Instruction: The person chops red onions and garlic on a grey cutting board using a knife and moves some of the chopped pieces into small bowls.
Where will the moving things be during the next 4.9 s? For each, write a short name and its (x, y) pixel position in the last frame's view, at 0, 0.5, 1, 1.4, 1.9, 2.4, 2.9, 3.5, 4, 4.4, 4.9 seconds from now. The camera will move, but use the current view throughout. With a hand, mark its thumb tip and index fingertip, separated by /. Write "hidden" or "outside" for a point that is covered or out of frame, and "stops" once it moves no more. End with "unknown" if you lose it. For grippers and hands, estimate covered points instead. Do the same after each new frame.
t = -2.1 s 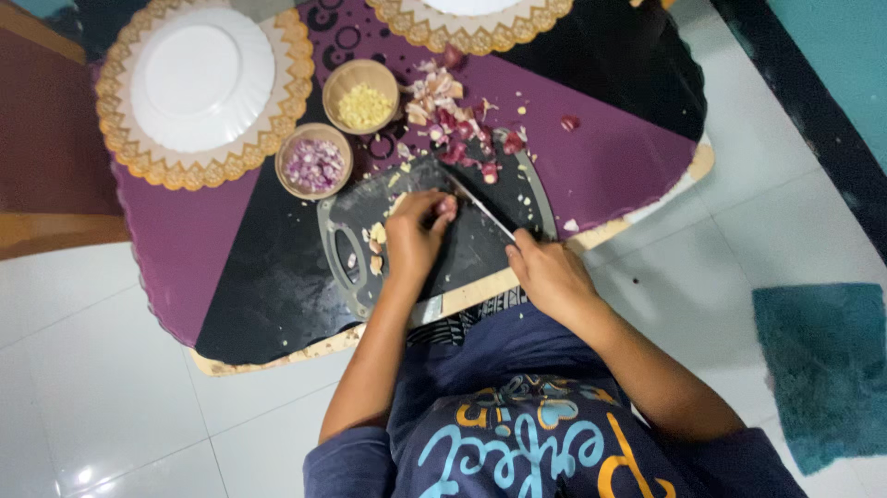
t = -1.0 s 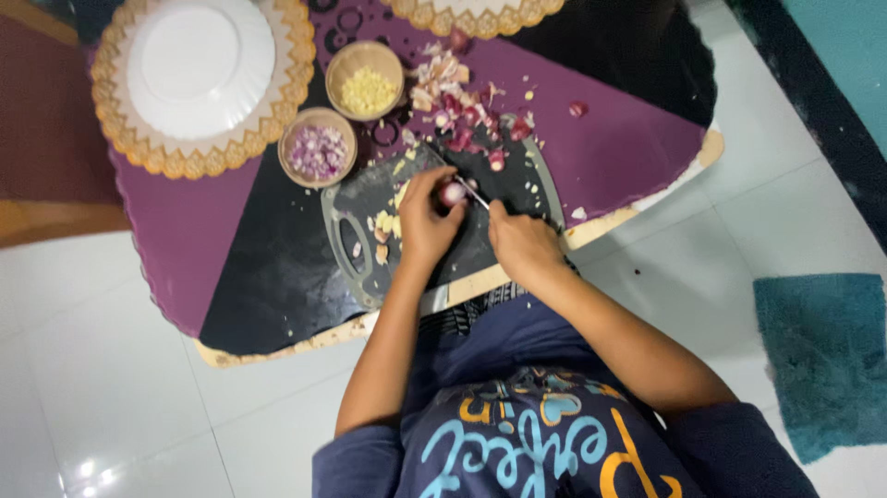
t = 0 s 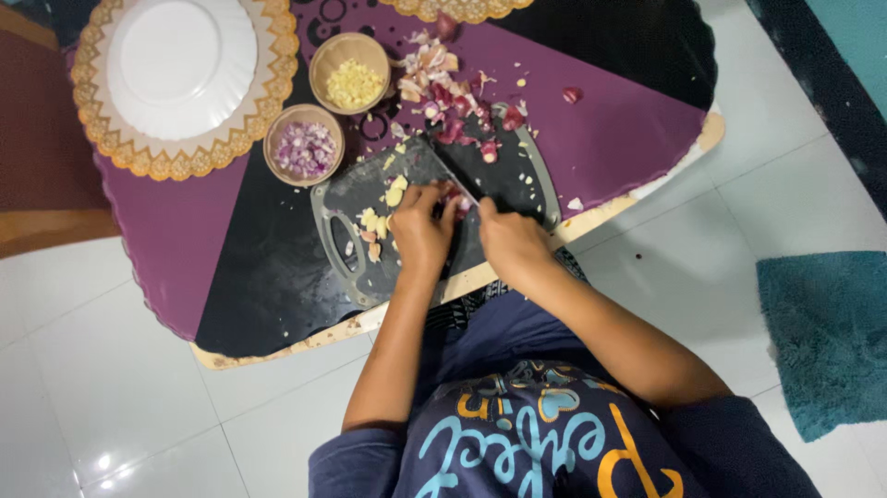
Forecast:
kitchen knife with black handle: (475, 202) (487, 171) (488, 182) (499, 189) (499, 189) (499, 189) (499, 189) (499, 189) (499, 189) (498, 188) (504, 196)
small red onion: (455, 202) (442, 191) (438, 178) (444, 176) (456, 162) (451, 150) (459, 145) (448, 155) (447, 195) (452, 204) (453, 204)
left hand: (456, 200)/(447, 187) (453, 200)/(443, 176) (422, 178)/(429, 163) (426, 177)/(434, 162) (437, 156)/(435, 152) (442, 150)/(447, 131) (452, 150)/(457, 125) (463, 166)/(449, 140) (458, 205)/(451, 186) (450, 209)/(445, 200) (497, 170)/(472, 146)
right hand: (486, 225)/(493, 218) (500, 188)/(506, 186) (485, 203)/(497, 175) (458, 176)/(458, 170) (464, 160)/(465, 150) (488, 128)/(490, 126) (473, 143)/(472, 137) (485, 141)/(485, 137) (502, 148)/(483, 132) (521, 229)/(520, 188) (507, 209)/(508, 176)

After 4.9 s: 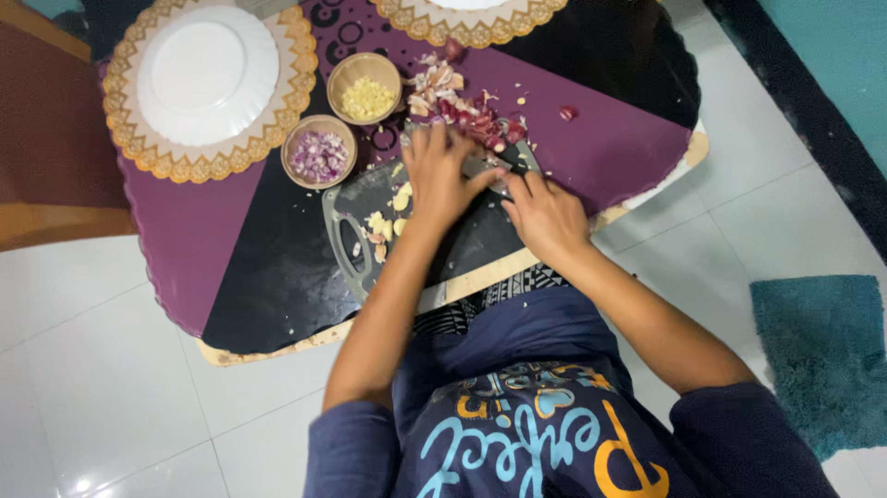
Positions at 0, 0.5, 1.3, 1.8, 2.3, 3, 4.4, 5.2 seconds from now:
kitchen knife with black handle: (500, 187) (513, 194) (478, 213) (510, 205) (533, 222) (531, 218) (490, 212) (479, 204)
small red onion: (454, 201) (455, 200) (455, 202) (451, 204) (481, 192) (484, 199) (459, 198) (460, 199)
left hand: (495, 169)/(472, 146) (443, 181)/(440, 175) (453, 209)/(448, 202) (452, 216)/(442, 197) (482, 198)/(474, 187) (487, 208)/(478, 194) (457, 209)/(457, 204) (456, 208)/(454, 208)
right hand: (504, 206)/(505, 175) (516, 214)/(518, 197) (491, 235)/(496, 225) (518, 226)/(526, 220) (538, 244)/(540, 239) (532, 243)/(535, 239) (507, 236)/(510, 229) (495, 226)/(500, 220)

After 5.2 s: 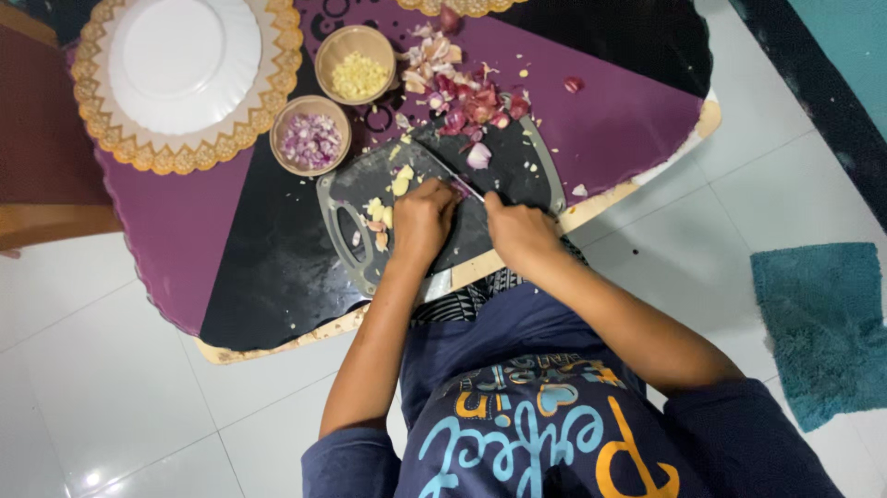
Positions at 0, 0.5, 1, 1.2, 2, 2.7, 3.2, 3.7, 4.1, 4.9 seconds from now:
kitchen knife with black handle: (480, 196) (481, 193) (486, 194) (505, 177) (491, 217) (475, 193) (476, 201) (473, 192) (476, 204) (505, 171)
left hand: (455, 199)/(453, 199) (455, 200)/(455, 196) (458, 204)/(455, 189) (448, 207)/(466, 174) (449, 199)/(445, 193) (451, 197)/(445, 196) (446, 200)/(445, 197) (449, 199)/(443, 196) (450, 205)/(449, 199) (480, 207)/(482, 194)
right hand: (495, 217)/(500, 210) (491, 212)/(499, 208) (497, 213)/(505, 211) (516, 204)/(525, 200) (507, 241)/(510, 235) (484, 218)/(493, 209) (489, 223)/(496, 216) (479, 214)/(488, 205) (486, 226)/(493, 217) (512, 192)/(523, 190)

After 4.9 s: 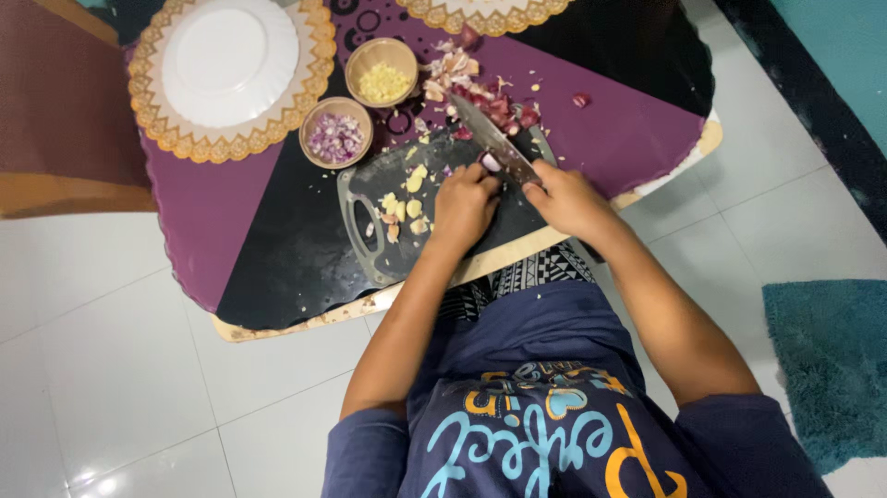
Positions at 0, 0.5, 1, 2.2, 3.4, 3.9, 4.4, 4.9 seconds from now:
kitchen knife with black handle: (520, 166) (506, 215) (495, 212) (514, 194) (512, 233) (461, 201) (425, 170) (563, 176)
small red onion: (468, 190) (464, 192) (464, 187) (467, 178) (461, 189) (396, 156) (337, 128) hidden
left hand: (493, 201)/(496, 188) (460, 206)/(459, 202) (455, 207)/(462, 200) (464, 187)/(460, 172) (469, 209)/(453, 169) (408, 171)/(392, 141) (338, 120)/(325, 113) (502, 167)/(502, 150)
right hand: (525, 187)/(536, 186) (514, 231)/(522, 230) (505, 233)/(512, 230) (518, 214)/(528, 209) (510, 246)/(511, 250) (458, 212)/(452, 213) (421, 181)/(419, 185) (560, 195)/(563, 197)

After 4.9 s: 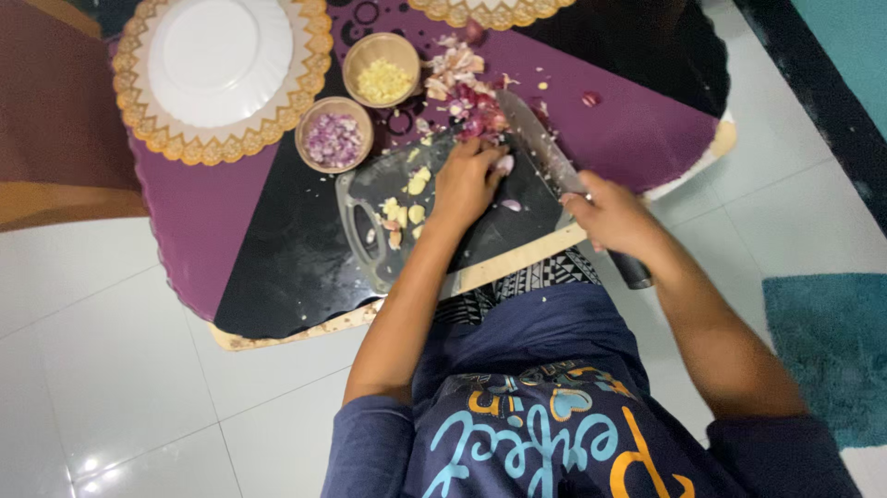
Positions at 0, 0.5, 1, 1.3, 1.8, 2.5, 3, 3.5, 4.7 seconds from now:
kitchen knife with black handle: (567, 180) (533, 212) (520, 224) (520, 223) (508, 203) (508, 214) (508, 207) (499, 193) (501, 200)
peeled red onion half: (503, 165) (483, 176) (466, 191) stops
left hand: (503, 170)/(504, 152) (456, 206)/(472, 190) (464, 199)/(458, 187) (464, 199)/(460, 189) stops
right hand: (563, 199)/(567, 202) (538, 235)/(548, 231) (527, 244)/(536, 243) (535, 251)/(542, 244) (517, 222)/(526, 218) (522, 231)/(529, 226) (517, 225)/(524, 219) (508, 213)/(518, 208) (508, 225)/(517, 218)

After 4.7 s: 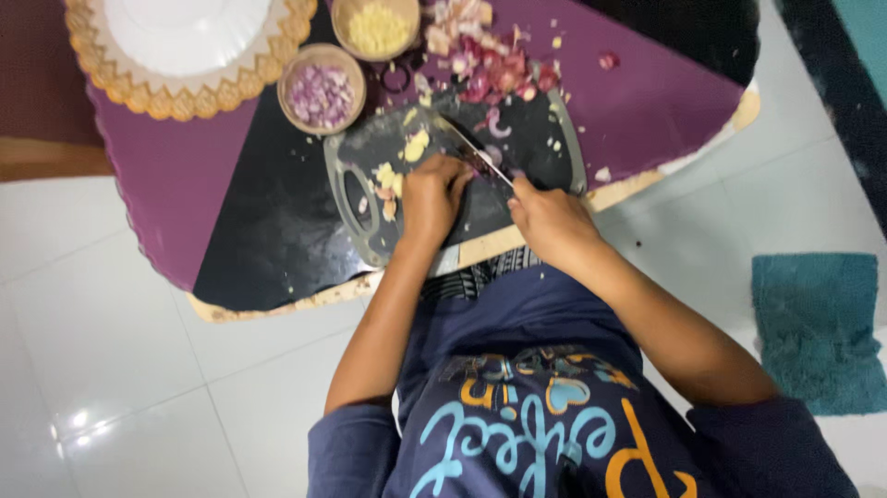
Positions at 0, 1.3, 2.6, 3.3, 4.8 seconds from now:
kitchen knife with black handle: (504, 177) (590, 190) (538, 178) (516, 172) (549, 157)
peeled red onion half: (475, 165) (475, 168) (488, 163) (484, 163) (495, 158)
left hand: (469, 174)/(465, 169) (473, 160)/(465, 147) (482, 170)/(475, 161) (470, 171)/(472, 168) (470, 148)/(486, 125)
right hand: (511, 204)/(520, 197) (588, 215)/(604, 191) (539, 198)/(549, 195) (526, 193)/(535, 189) (547, 183)/(559, 185)

